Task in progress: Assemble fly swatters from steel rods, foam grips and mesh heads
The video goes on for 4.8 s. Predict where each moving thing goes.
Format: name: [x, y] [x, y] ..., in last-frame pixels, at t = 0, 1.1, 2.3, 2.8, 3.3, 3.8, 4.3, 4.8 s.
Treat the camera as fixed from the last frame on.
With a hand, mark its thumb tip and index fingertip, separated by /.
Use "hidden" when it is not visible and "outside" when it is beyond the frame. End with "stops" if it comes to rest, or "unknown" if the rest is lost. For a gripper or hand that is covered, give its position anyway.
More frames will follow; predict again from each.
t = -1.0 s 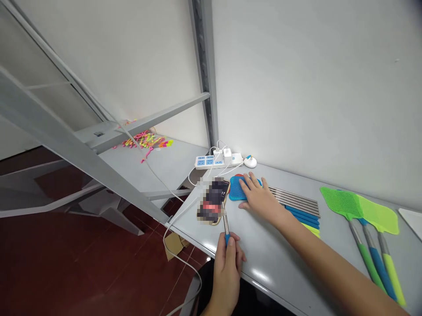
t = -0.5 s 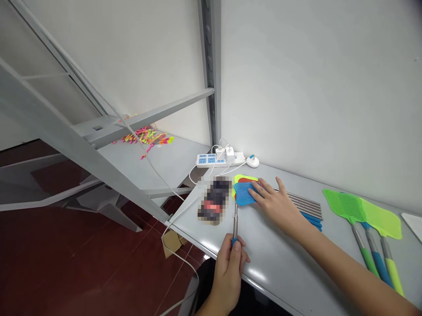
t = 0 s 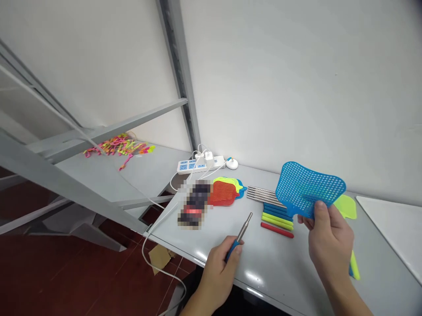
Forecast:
blue mesh swatter head: [309, 189] [342, 235] [352, 241] [376, 271] outside outside outside outside
steel rod with blue grip: [237, 240] [267, 256] [290, 256] [295, 262] [286, 243] [294, 249] [344, 274] [338, 252]
left hand: [240, 246]/[246, 246] [268, 259]/[271, 253] [289, 260]/[290, 258] [294, 266]/[288, 276] [256, 239]/[262, 237] [275, 240]/[276, 247] [307, 252]/[308, 263] [277, 229]/[273, 237]
right hand: [315, 207]/[310, 215] [334, 245]/[327, 266] [320, 242]/[315, 257] [313, 256]/[316, 277] [383, 257]/[384, 285] [341, 249]/[335, 277] [323, 246]/[323, 275] [382, 249]/[386, 281]

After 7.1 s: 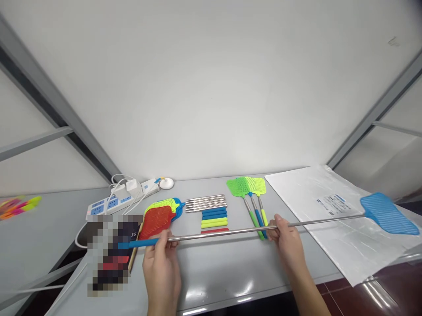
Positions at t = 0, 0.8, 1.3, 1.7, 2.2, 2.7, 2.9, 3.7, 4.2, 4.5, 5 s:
blue mesh swatter head: [388, 214] [343, 214] [316, 213] [285, 197] [252, 222] [258, 176] [256, 168] [241, 186] stops
steel rod with blue grip: [244, 231] [271, 227] [220, 242] [192, 243] [193, 244] [244, 228] [270, 207] [255, 212] stops
left hand: [164, 232]/[164, 237] [158, 251]/[166, 251] [115, 260]/[114, 264] [100, 274]/[84, 285] [159, 242]/[164, 245] [236, 253]/[241, 266] [222, 253]/[225, 261] [204, 248]/[208, 257] stops
right hand: [274, 216]/[281, 235] [243, 224]/[225, 224] [247, 217]/[224, 214] [281, 197]/[267, 198] [233, 226]/[220, 221] [235, 226]/[231, 215] [264, 210]/[268, 200] [256, 213]/[253, 208] stops

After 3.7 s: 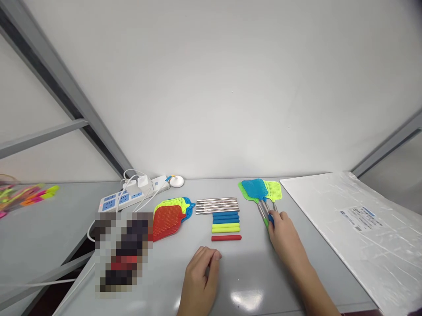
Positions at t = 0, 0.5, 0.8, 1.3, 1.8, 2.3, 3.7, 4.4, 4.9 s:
red foam grip: [226, 238] [226, 238] [226, 238] [226, 238] [226, 238] [228, 243] [222, 280] [192, 255] [196, 255]
telescopic steel rod: hidden hidden hidden hidden hidden [219, 200] [257, 245] [208, 216] [202, 235]
left hand: [218, 255]/[221, 266] [220, 257]/[221, 263] [219, 256]/[221, 264] [218, 255]/[221, 263] [217, 253]/[222, 261] [221, 260]/[225, 248] [225, 283]/[229, 292] [186, 257]/[194, 259] [196, 257]/[200, 260]
right hand: [273, 220]/[268, 213] [273, 224]/[269, 215] [272, 223]/[268, 215] [273, 224]/[268, 216] [265, 211]/[261, 207] [219, 199]/[217, 201] [230, 244]/[229, 257] [183, 228]/[179, 234] [183, 232]/[180, 233]

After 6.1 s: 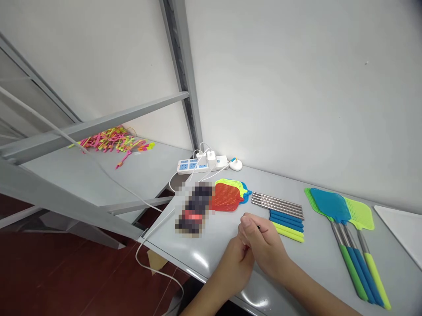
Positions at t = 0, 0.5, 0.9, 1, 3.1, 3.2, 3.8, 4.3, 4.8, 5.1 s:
red foam grip: hidden hidden hidden [222, 241] [269, 269] [269, 270] [273, 277] [278, 303] [278, 310] [278, 315]
telescopic steel rod: [254, 226] [254, 224] [223, 220] [219, 219] [296, 273] [295, 273] [300, 282] [303, 307] [303, 311] outside
red mesh swatter head: [226, 197] [226, 197] [226, 197] [223, 197] [368, 288] [368, 288] [371, 295] outside outside outside
right hand: [241, 218]/[253, 239] [238, 218]/[243, 233] [234, 213]/[228, 202] [232, 213]/[225, 200] [371, 299]/[356, 309] [371, 299]/[354, 307] [373, 305]/outside outside outside outside

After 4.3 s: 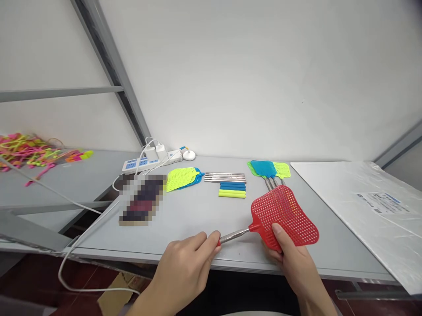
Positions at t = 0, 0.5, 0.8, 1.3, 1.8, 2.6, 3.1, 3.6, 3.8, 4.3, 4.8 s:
red foam grip: [217, 243] [210, 242] [206, 241] [196, 239] [175, 224] [155, 239] [165, 253] [182, 234] [122, 235] [111, 240] [185, 248]
telescopic steel rod: [234, 235] [230, 234] [254, 244] [264, 233] [249, 230] [261, 244] [277, 239] [311, 245] [284, 237] [274, 231] [323, 248]
red mesh swatter head: [284, 218] [278, 221] [313, 228] [393, 231] [368, 238] [410, 249] outside outside outside outside hidden
left hand: [213, 248]/[220, 237] [211, 244]/[213, 238] [242, 250]/[242, 244] [199, 223]/[200, 217] [188, 224]/[193, 215] [205, 238]/[216, 241] [226, 242]/[232, 239] [221, 232]/[230, 236] [165, 228]/[176, 228] [155, 231]/[167, 226] [217, 240]/[235, 242]
right hand: [272, 224]/[276, 245] [270, 227]/[273, 243] [264, 225]/[267, 242] [314, 213]/[323, 241] [300, 217]/[307, 243] [285, 232]/[295, 262] [310, 221]/[309, 247] [280, 227]/[292, 255] [302, 221]/[316, 249] [320, 215]/[317, 240] [282, 230]/[290, 259]

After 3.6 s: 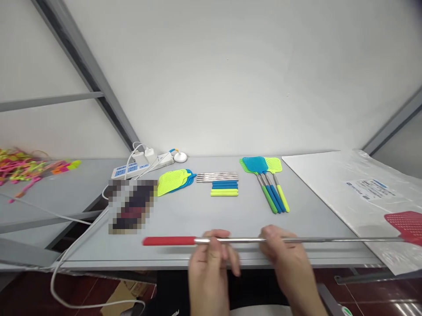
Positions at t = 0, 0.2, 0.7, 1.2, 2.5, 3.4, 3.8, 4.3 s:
red foam grip: [169, 241] [103, 248] [89, 255] [173, 254] [145, 275] [202, 267] [159, 257] [134, 254]
telescopic steel rod: [297, 240] [271, 234] [261, 228] [309, 241] [278, 225] [297, 231] [288, 236] [270, 234]
red mesh swatter head: [407, 226] [406, 214] outside hidden [400, 190] [387, 200] [411, 217] [393, 218]
left hand: [208, 234]/[219, 237] [151, 236]/[163, 234] [141, 240]/[154, 233] [205, 243]/[224, 243] [181, 255]/[183, 256] [224, 253]/[237, 250] [177, 244]/[190, 243] [131, 245]/[143, 248]
right hand: [268, 224]/[281, 251] [290, 216]/[305, 243] [307, 209]/[305, 233] [270, 227]/[280, 254] [273, 211]/[266, 229] [262, 228]/[234, 233] [268, 227]/[245, 233] [263, 233]/[261, 230]

